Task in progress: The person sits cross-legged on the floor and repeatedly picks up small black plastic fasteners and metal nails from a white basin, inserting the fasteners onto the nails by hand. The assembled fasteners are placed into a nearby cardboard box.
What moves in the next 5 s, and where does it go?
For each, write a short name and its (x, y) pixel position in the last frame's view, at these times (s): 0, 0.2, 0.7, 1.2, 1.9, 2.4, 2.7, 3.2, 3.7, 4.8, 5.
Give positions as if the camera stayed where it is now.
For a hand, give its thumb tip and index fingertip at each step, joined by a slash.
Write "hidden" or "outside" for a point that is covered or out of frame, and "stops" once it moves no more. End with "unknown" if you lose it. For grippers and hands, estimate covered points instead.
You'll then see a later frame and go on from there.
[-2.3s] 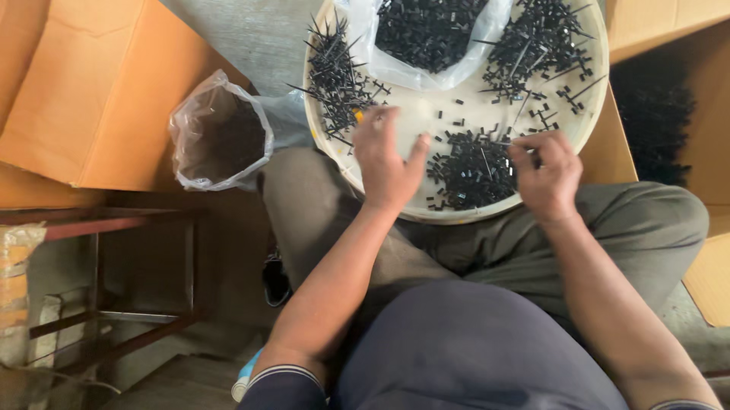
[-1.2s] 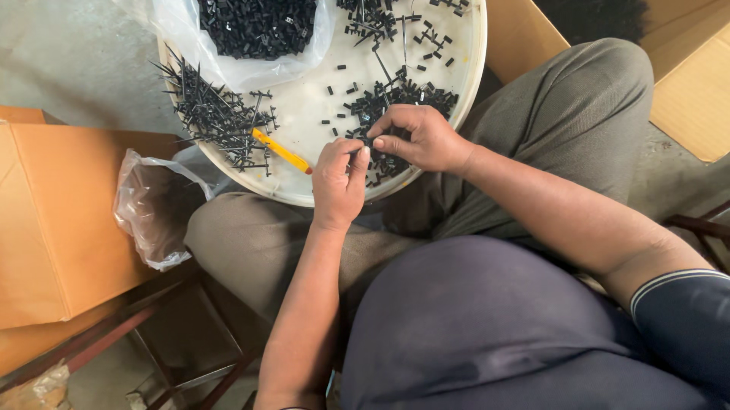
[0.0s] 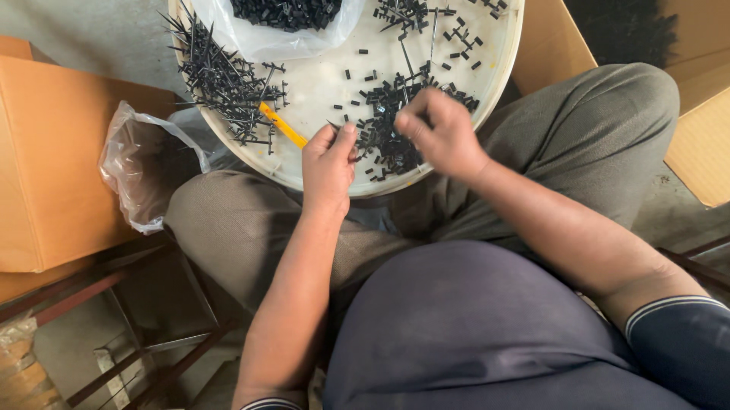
black plastic sprue with small caps: (344, 134) (348, 135) (387, 138) (379, 144) (339, 151) hidden hidden hidden hidden hidden hidden
black plastic sprue with small caps: (405, 96) (405, 96) (405, 96) (405, 96) (415, 89) (397, 121) (389, 133) (391, 138) (384, 137) (366, 127) (366, 130)
left hand: (351, 126)/(351, 145) (360, 128)/(356, 146) (391, 138)/(380, 146) (376, 138)/(366, 155) (331, 121)/(336, 122) (386, 148)/(382, 130) (383, 138)/(381, 136) (390, 144)/(385, 139) (377, 135)/(374, 140) (365, 130)/(366, 127) (367, 131)/(368, 128)
right hand: (399, 120)/(409, 116) (405, 116)/(400, 115) (398, 111)/(404, 130) (382, 150)/(391, 149) (424, 94)/(433, 85) (412, 118)/(418, 118) (393, 133)/(400, 131) (406, 105)/(411, 125) (384, 140)/(396, 144) (402, 118)/(395, 111) (395, 127)/(391, 113)

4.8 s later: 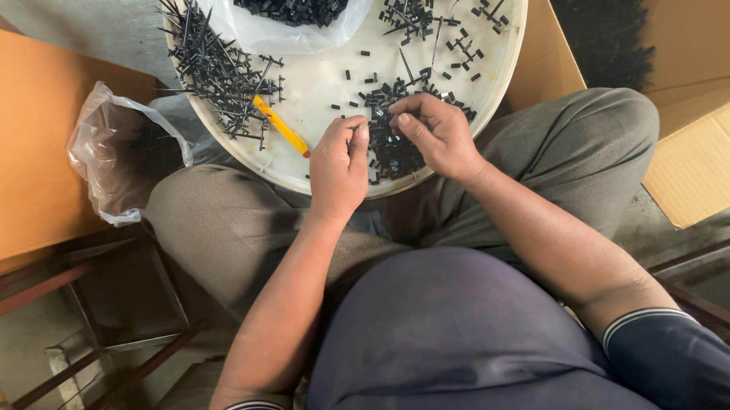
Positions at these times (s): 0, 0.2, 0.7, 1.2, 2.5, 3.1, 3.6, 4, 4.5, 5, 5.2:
black plastic sprue with small caps: (411, 77) (411, 77) (411, 77) (411, 77) (381, 123) (389, 136) (382, 135) (343, 136) (348, 138) (370, 134) (368, 141)
left hand: (365, 127)/(365, 124) (367, 128)/(367, 125) (374, 133)/(372, 129) (350, 125)/(350, 143) (371, 133)/(369, 130) (387, 141)/(381, 136) (377, 134)/(373, 135) (357, 124)/(358, 149) (362, 127)/(359, 152) (376, 135)/(384, 136) (378, 141)/(382, 134)
right hand: (402, 117)/(395, 109) (395, 126)/(391, 111) (411, 105)/(408, 119) (378, 160)/(384, 154) (393, 127)/(391, 108) (390, 117)/(398, 133) (385, 138)/(397, 145) (379, 150)/(395, 149) (387, 150)/(397, 145) (411, 108)/(397, 114) (405, 106)/(387, 118)

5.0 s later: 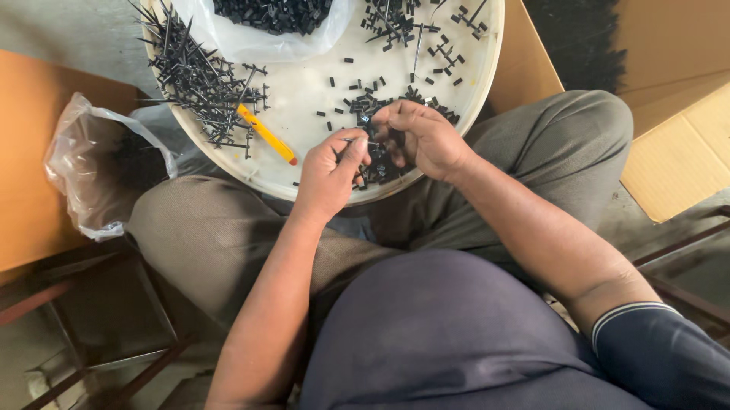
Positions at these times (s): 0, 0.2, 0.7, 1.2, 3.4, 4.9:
black plastic sprue with small caps: (355, 140) (353, 147) (369, 146) (356, 151) hidden hidden
black plastic sprue with small caps: (446, 55) (446, 55) (446, 55) (446, 55) hidden (345, 150)
left hand: (361, 141)/(369, 141) (363, 146)/(367, 139) (369, 148)/(365, 147) (351, 144)/(348, 149) unknown
right hand: (395, 114)/(381, 120) (389, 112)/(371, 124) (381, 123)/(390, 139) (363, 160)/(372, 158) (354, 150)/(348, 134) (402, 129)/(403, 124)

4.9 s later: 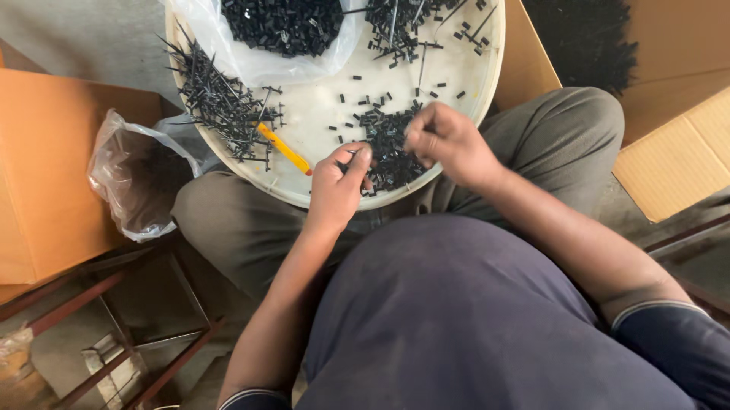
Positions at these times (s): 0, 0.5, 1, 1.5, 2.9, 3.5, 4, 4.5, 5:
black plastic sprue with small caps: (354, 157) (383, 152) (380, 147) (381, 149) (332, 152) (329, 161) hidden hidden hidden
black plastic sprue with small caps: (472, 38) (472, 38) (472, 38) (472, 38) (472, 38) (451, 44) (419, 101) (365, 142) (363, 157)
left hand: (367, 149)/(373, 150) (379, 164)/(380, 156) (372, 153)/(368, 150) (374, 154)/(369, 150) (340, 141)/(346, 153) (333, 151)/(344, 147) (362, 157)/(361, 148) (369, 155)/(367, 158) (366, 152)/(364, 151)
right hand: (411, 138)/(411, 133) (394, 139)/(388, 145) (387, 147)/(390, 141) (396, 143)/(396, 149) (389, 163)/(394, 159) (475, 14)/(488, 14) (435, 81)/(448, 76) (387, 141)/(390, 128) (391, 159)/(396, 140)

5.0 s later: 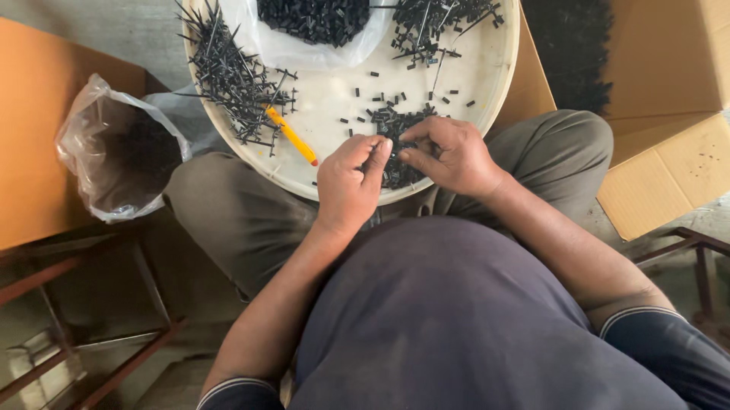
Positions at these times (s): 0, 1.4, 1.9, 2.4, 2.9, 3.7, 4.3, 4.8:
black plastic sprue with small caps: (394, 143) (377, 147) (398, 146) (398, 151) hidden hidden hidden hidden
black plastic sprue with small caps: hidden hidden hidden hidden hidden hidden (475, 69) (440, 84)
left hand: (388, 143)/(384, 143) (378, 145)/(381, 142) (395, 157)/(396, 153) (386, 157)/(388, 150) (371, 142)/(374, 149) (347, 118)/(358, 133) (278, 120)/(235, 94) (372, 152)/(343, 115)
right hand: (405, 156)/(411, 138) (419, 117)/(403, 129) (399, 137)/(408, 145) (403, 145)/(405, 156) (395, 167)/(409, 165) (428, 142)/(435, 145) (473, 50)/(479, 55) (452, 74)/(456, 82)

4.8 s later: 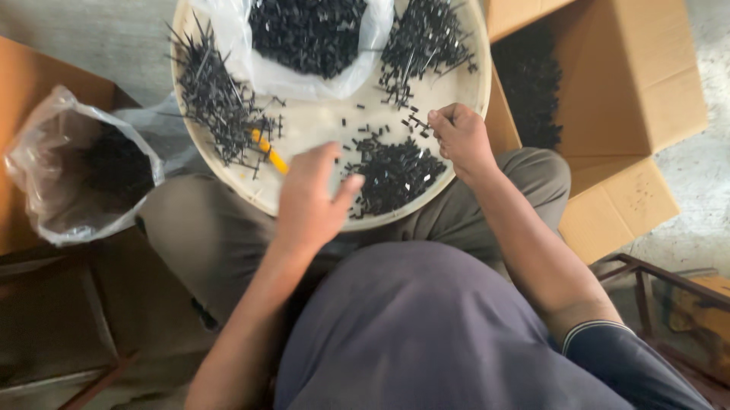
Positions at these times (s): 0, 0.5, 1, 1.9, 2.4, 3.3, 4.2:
black plastic sprue with small caps: (419, 123) (376, 169) (375, 166) (347, 162) (385, 177) (322, 160) hidden
left hand: (358, 176)/(334, 139) (376, 173)/(371, 172) (374, 166)/(369, 165) (360, 158)/(350, 173) (386, 178)/(372, 184) (311, 142)/(318, 149) (357, 164)/(360, 160)
right hand: (429, 116)/(433, 123) (380, 173)/(387, 172) (399, 160)/(396, 171) (393, 166)/(386, 163) (390, 153)/(395, 171) (418, 135)/(419, 138) (408, 150)/(416, 153)

